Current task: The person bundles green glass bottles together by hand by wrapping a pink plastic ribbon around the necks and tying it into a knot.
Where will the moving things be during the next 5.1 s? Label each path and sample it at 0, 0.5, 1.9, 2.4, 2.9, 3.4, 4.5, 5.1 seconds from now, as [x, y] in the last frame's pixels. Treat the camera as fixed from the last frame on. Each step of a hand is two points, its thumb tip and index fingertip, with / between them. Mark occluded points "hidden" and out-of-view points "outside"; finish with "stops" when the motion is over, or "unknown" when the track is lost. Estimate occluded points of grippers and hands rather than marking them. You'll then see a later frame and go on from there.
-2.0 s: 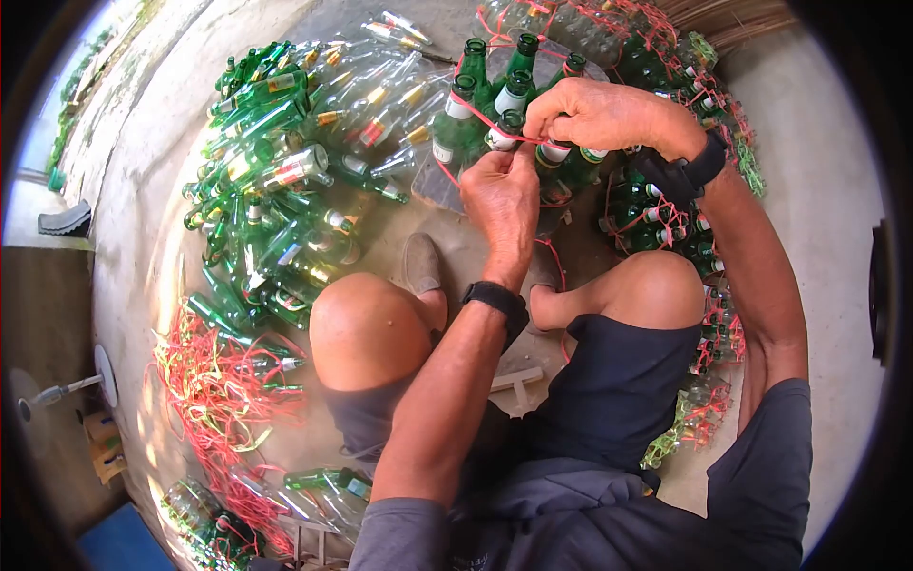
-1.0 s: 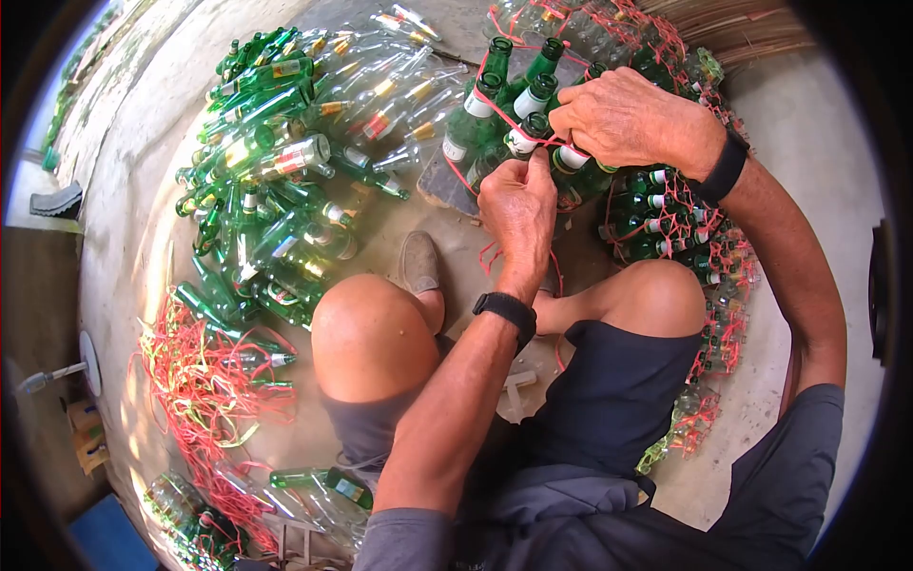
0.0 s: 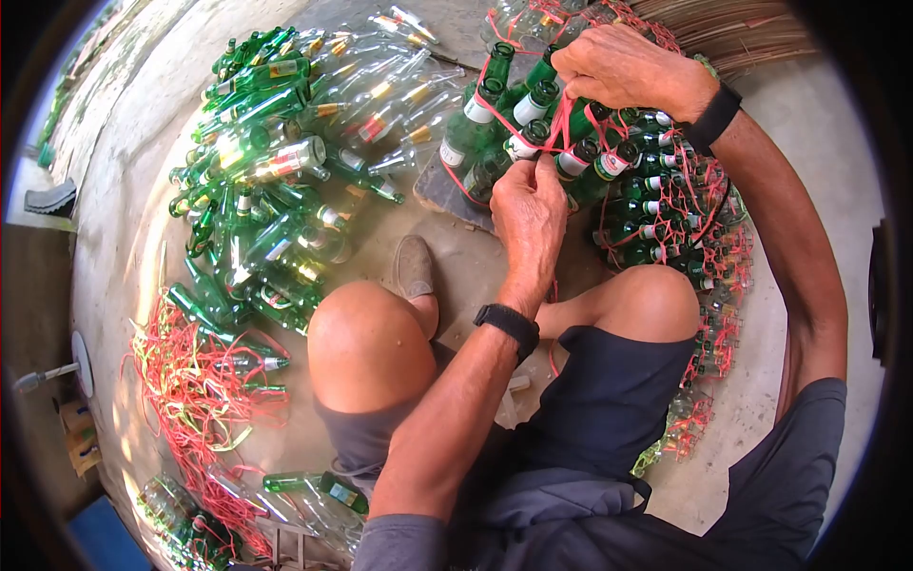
bundle of green glass bottles: [532, 131] [530, 132] [532, 132] [537, 134] [541, 134] [549, 134] [565, 138] [564, 140]
pink plastic ribbon: [553, 140] [554, 141] [550, 142] [550, 147] [545, 150] [544, 149] [538, 150] [536, 147]
left hand: [546, 150]/[551, 178] [545, 152]/[550, 182] [549, 167]/[556, 188] [549, 169]/[555, 192] [535, 182]/[547, 209] [536, 166]/[545, 181] [532, 174]/[528, 192] [528, 175]/[515, 190]
right hand: [577, 81]/[593, 73] [558, 67]/[564, 67] [539, 77]/[537, 81] [540, 72]/[537, 84] [549, 65]/[542, 68] [567, 156]/[575, 145] [551, 143]/[561, 142] [549, 141]/[558, 139]

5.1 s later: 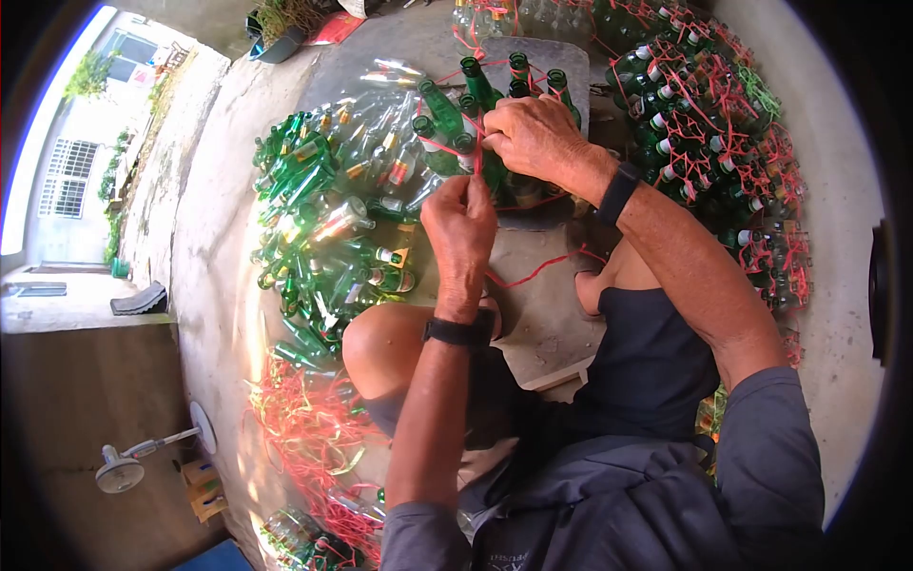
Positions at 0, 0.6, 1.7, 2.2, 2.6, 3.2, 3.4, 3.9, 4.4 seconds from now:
pink plastic ribbon: [478, 151] [475, 136] [474, 137] [475, 140] [471, 144] [449, 150] [452, 145] stops
left hand: [474, 178]/[475, 193] [463, 145]/[456, 155] [437, 141]/[434, 141] [444, 150]/[451, 152] [445, 152]/[449, 148] [449, 152]/[450, 148] [447, 148]/[452, 152] [451, 144]/[453, 157] [449, 137]/[456, 146]
right hand: [490, 140]/[499, 134] [489, 137]/[492, 134] [494, 135]/[493, 137] [507, 143]/[502, 120] [512, 136]/[511, 113] [454, 116]/[444, 121] [453, 128]/[445, 134] [475, 130]/[463, 142] [459, 115]/[467, 110]

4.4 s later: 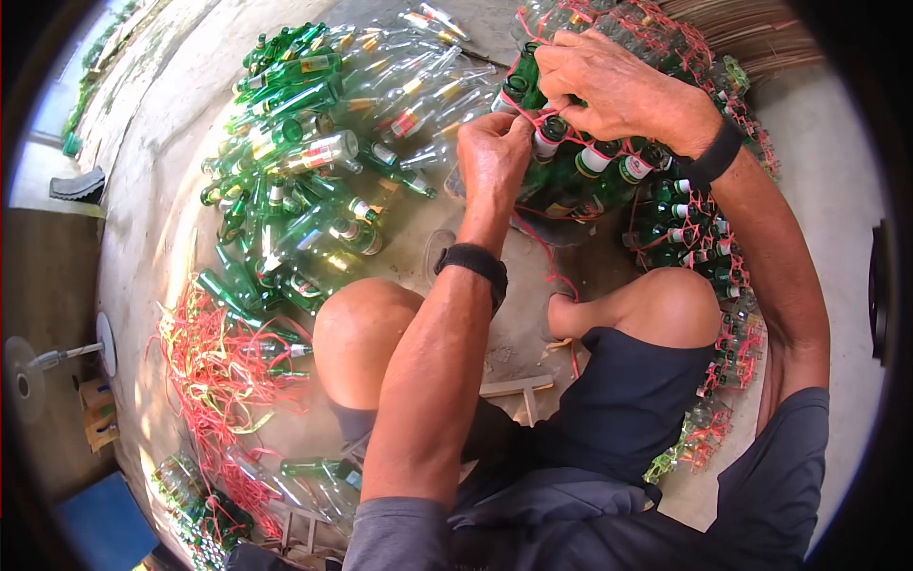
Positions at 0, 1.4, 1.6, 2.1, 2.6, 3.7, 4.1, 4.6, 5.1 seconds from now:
bundle of green glass bottles: [571, 136] [572, 136] [574, 135] [573, 137] [575, 136] [583, 138] [595, 141] [609, 141] [606, 139]
pink plastic ribbon: [535, 118] [539, 115] [539, 114] [538, 121] [533, 117] [548, 118] [590, 141] [610, 147] [596, 142]
left hand: [530, 114]/[523, 126] [528, 117]/[535, 134] [523, 118]/[527, 133] [516, 126]/[512, 136] [508, 111]/[500, 108] [512, 103]/[520, 92] [569, 149]/[560, 142] [594, 150]/[574, 143] [588, 119]/[575, 112]
right hand: [566, 100]/[580, 100] [584, 79]/[597, 83] [590, 85]/[601, 89] [598, 90]/[608, 92] [590, 150]/[596, 138] [599, 157]/[613, 144] [636, 152]/[638, 130] [646, 153]/[648, 128] [644, 151]/[646, 128]

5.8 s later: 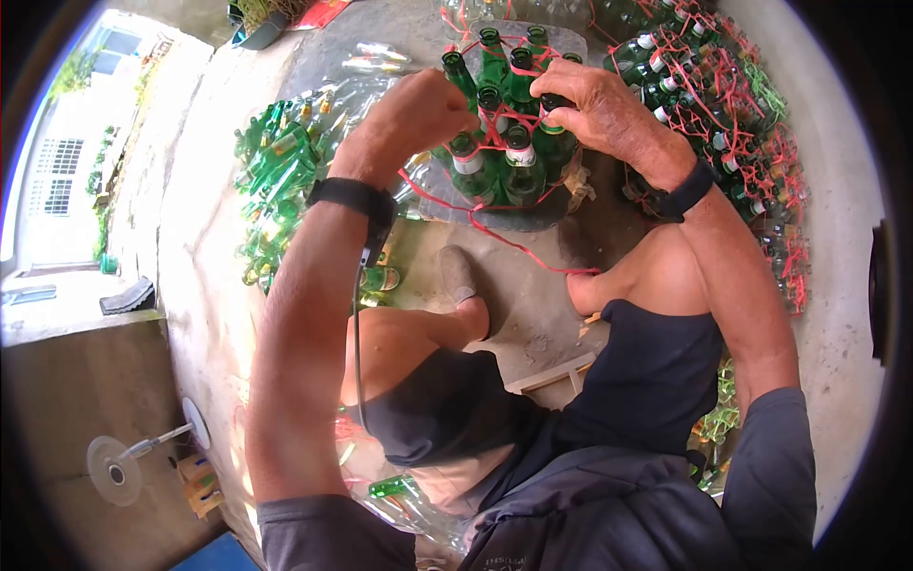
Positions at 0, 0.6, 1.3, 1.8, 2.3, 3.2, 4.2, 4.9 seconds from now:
bundle of green glass bottles: [504, 121] [505, 123] [499, 121] [497, 122] [481, 116] [476, 128] [458, 132] [451, 135]
pink plastic ribbon: [488, 137] [486, 138] [485, 132] [487, 135] [490, 139] [478, 167] [466, 159] [466, 154]
left hand: [472, 122]/[452, 124] [452, 126]/[446, 127] [448, 127]/[424, 102] [452, 138]/[430, 111] [472, 156]/[436, 142] [470, 176]/[471, 175] [469, 163]/[470, 176] [464, 164]/[471, 178]
right hand: [555, 115]/[542, 90] [554, 114]/[540, 88] [551, 115]/[548, 85] [552, 103]/[541, 75] [537, 79]/[507, 53] [539, 73]/[508, 49] [502, 142]/[480, 160] [491, 120]/[488, 121]

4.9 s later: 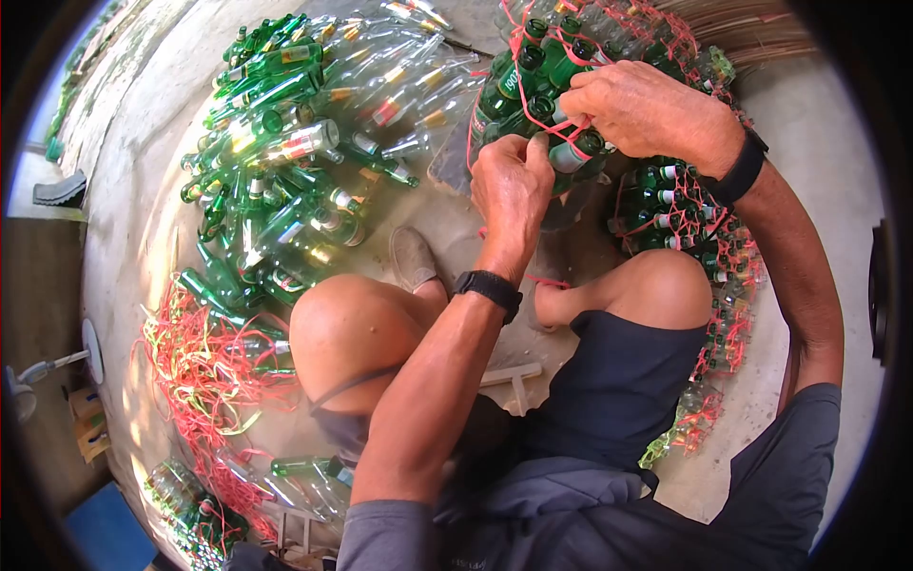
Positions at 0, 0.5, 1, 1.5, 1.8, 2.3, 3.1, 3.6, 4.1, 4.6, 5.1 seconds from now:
bundle of green glass bottles: [545, 107] [549, 104] [548, 104] [547, 104] [548, 104] [553, 106] [564, 108] [577, 104] stops
pink plastic ribbon: [551, 131] [566, 127] [569, 123] [562, 126] [563, 129] [563, 128] [544, 126] [557, 119] [556, 119] [544, 119] [540, 121]
left hand: [541, 139]/[532, 155] [551, 135]/[548, 146] [550, 133]/[550, 148] [550, 134]/[551, 146] [546, 138]/[549, 147] [537, 136]/[535, 143] [529, 134]/[520, 143] [536, 123]/[528, 131] [555, 95]/[538, 95] [539, 84]/[529, 78] [519, 87]/[514, 86]
right hand: [598, 114]/[595, 114] [612, 94]/[627, 94] [592, 72]/[606, 72] [581, 76]/[583, 83] [582, 82]/[572, 89] [594, 87]/[595, 87] [573, 133]/[578, 133] [563, 131]/[580, 130] [570, 126]/[566, 127] [569, 130]/[569, 133] [572, 137]/[572, 134]

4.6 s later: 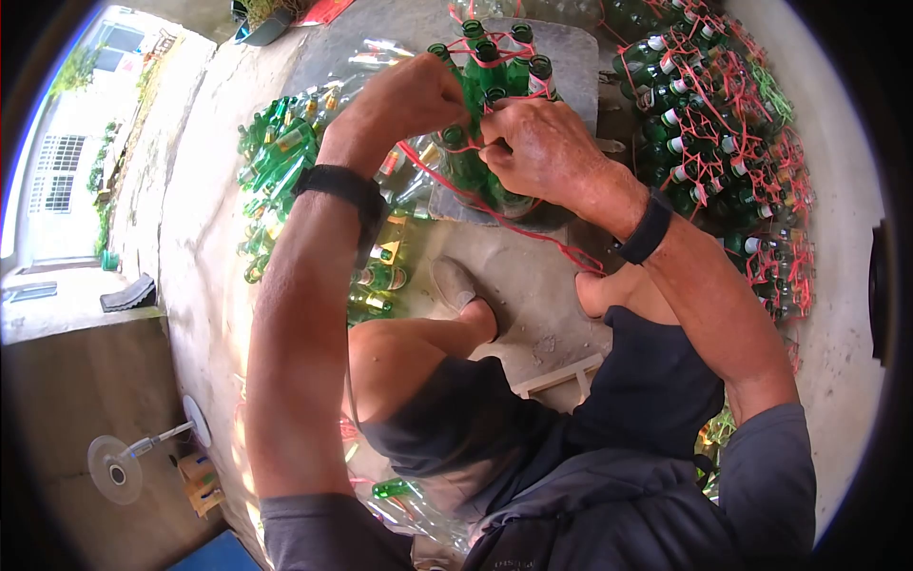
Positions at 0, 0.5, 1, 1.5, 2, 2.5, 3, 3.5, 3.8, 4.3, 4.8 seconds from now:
bundle of green glass bottles: [494, 111] [487, 118] [487, 123] [491, 115] [497, 113] [493, 109] [493, 114] [481, 116] [479, 118] [473, 119] [471, 120]
pink plastic ribbon: [474, 144] [471, 147] [476, 145] [484, 142] [490, 132] [504, 134] [511, 139] [497, 133] [494, 128] [497, 127] [504, 124]
left hand: [457, 112]/[450, 108] [443, 122]/[442, 121] [442, 125]/[430, 146] [440, 126]/[437, 157] [485, 134]/[495, 162] [510, 135]/[522, 139] [504, 148]/[508, 145] [495, 139]/[492, 154] [500, 133]/[498, 154] [495, 136]/[500, 157] [499, 131]/[502, 143]
right hand: [495, 146]/[501, 146] [498, 153]/[502, 148] [520, 160]/[515, 132] [513, 166]/[523, 141] [561, 129]/[560, 106] [577, 104]/[556, 72] [580, 101]/[560, 76] [520, 110]/[510, 110] [516, 120]/[510, 125] [512, 108]/[530, 104] [537, 89]/[539, 83]

